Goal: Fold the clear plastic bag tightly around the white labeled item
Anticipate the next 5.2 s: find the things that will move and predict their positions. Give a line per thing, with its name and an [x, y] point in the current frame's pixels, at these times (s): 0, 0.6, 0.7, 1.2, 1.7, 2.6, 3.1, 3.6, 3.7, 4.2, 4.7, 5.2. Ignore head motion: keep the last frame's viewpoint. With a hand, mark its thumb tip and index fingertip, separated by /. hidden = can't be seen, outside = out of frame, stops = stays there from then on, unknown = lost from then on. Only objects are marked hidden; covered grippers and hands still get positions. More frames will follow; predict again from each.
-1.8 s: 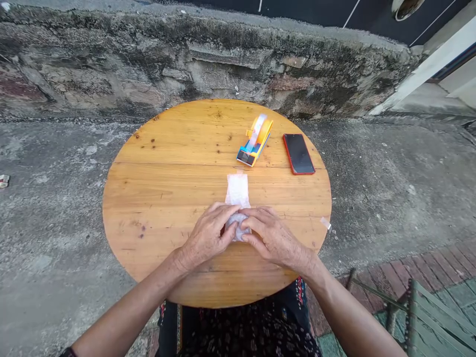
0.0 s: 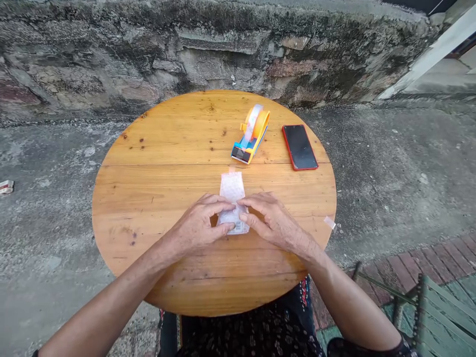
clear plastic bag with white labeled item: [233, 209] [233, 204] [233, 201] [232, 194] [232, 191] [229, 219] stops
left hand: [231, 221]/[238, 209] [234, 212]/[236, 199] [234, 217]/[234, 192] [228, 197]/[230, 193] [228, 185]/[226, 188] [215, 236]/[220, 221] [229, 244]/[236, 226] [229, 243]/[237, 226] [229, 242]/[237, 225] [230, 242]/[237, 225] [228, 241]/[238, 225] [229, 238]/[237, 224]
right hand: [241, 217]/[234, 208] [239, 222]/[234, 207] [237, 219]/[233, 205] [235, 203]/[235, 195] [232, 190]/[236, 189] [231, 220]/[235, 215] [244, 196]/[240, 199] [233, 185]/[222, 194] [232, 189]/[226, 196] [239, 195]/[229, 196] [229, 185]/[221, 190] [228, 185]/[221, 192]

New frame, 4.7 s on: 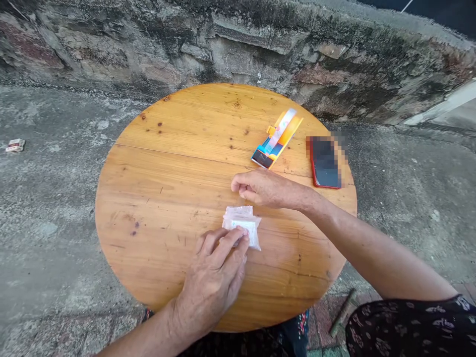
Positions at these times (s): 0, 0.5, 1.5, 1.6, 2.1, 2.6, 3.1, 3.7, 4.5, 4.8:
clear plastic bag with white labeled item: [242, 226] [243, 227] [241, 229] [241, 229] [235, 221] [238, 225] [243, 231] [242, 232] [242, 235] [241, 236]
left hand: [238, 254]/[252, 239] [238, 251]/[250, 237] [238, 247]/[250, 235] [238, 247]/[250, 236] [240, 247]/[248, 246] [236, 249]/[250, 244] [232, 254]/[243, 241] [226, 250]/[220, 230] [229, 248]/[228, 204] [229, 256]/[225, 204]
right hand: [246, 191]/[236, 195] [246, 191]/[236, 197] [243, 215]/[238, 219] [243, 217]/[239, 221] [251, 242]/[237, 226] [266, 250]/[245, 239] [258, 251]/[262, 226] [257, 254]/[262, 230] [248, 252]/[251, 210] [248, 256]/[254, 211]

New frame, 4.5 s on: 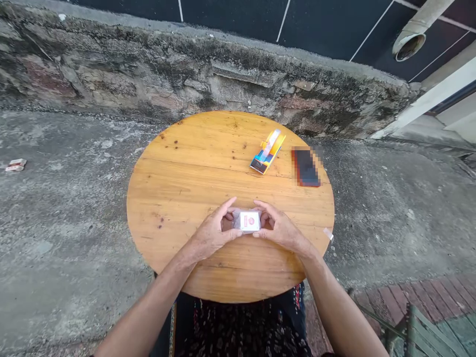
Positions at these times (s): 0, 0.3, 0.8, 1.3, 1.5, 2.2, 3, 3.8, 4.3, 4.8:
clear plastic bag with white labeled item: [248, 220] [247, 222] [249, 224] [250, 225] [249, 224] [248, 223] [249, 223] [254, 234] [252, 233] [251, 228]
left hand: [239, 229]/[236, 198] [240, 235]/[234, 198] [238, 232]/[224, 200] [226, 224]/[224, 215] [233, 239]/[231, 230] [239, 239]/[230, 213] [245, 232]/[231, 198] [246, 246]/[248, 220] [246, 242]/[251, 221] [247, 239]/[252, 220]
right hand: [253, 234]/[253, 202] [253, 237]/[255, 203] [260, 242]/[266, 206] [274, 232]/[275, 224] [266, 239]/[266, 240] [263, 241]/[267, 206] [255, 231]/[257, 201] [260, 246]/[263, 219] [261, 244]/[259, 222] [262, 243]/[257, 221]

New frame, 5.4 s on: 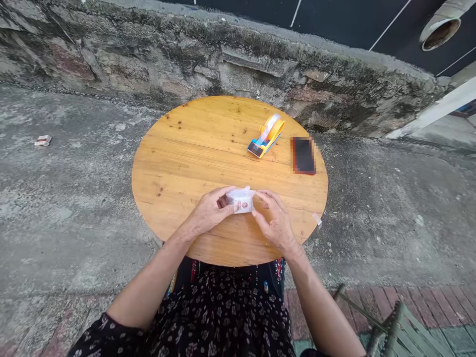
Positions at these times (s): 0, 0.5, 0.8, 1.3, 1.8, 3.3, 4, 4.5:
left hand: [237, 206]/[237, 189] [234, 195]/[231, 183] [233, 194]/[231, 183] [234, 195]/[231, 184] [234, 197]/[232, 184] [231, 223]/[225, 197] [237, 222]/[236, 203] [230, 226]/[236, 214]
right hand: [256, 211]/[255, 193] [255, 196]/[249, 189] [247, 191]/[243, 186] [244, 188]/[241, 190] [245, 193]/[243, 189] [250, 181]/[249, 185] [248, 175]/[249, 181] [253, 160]/[254, 166]

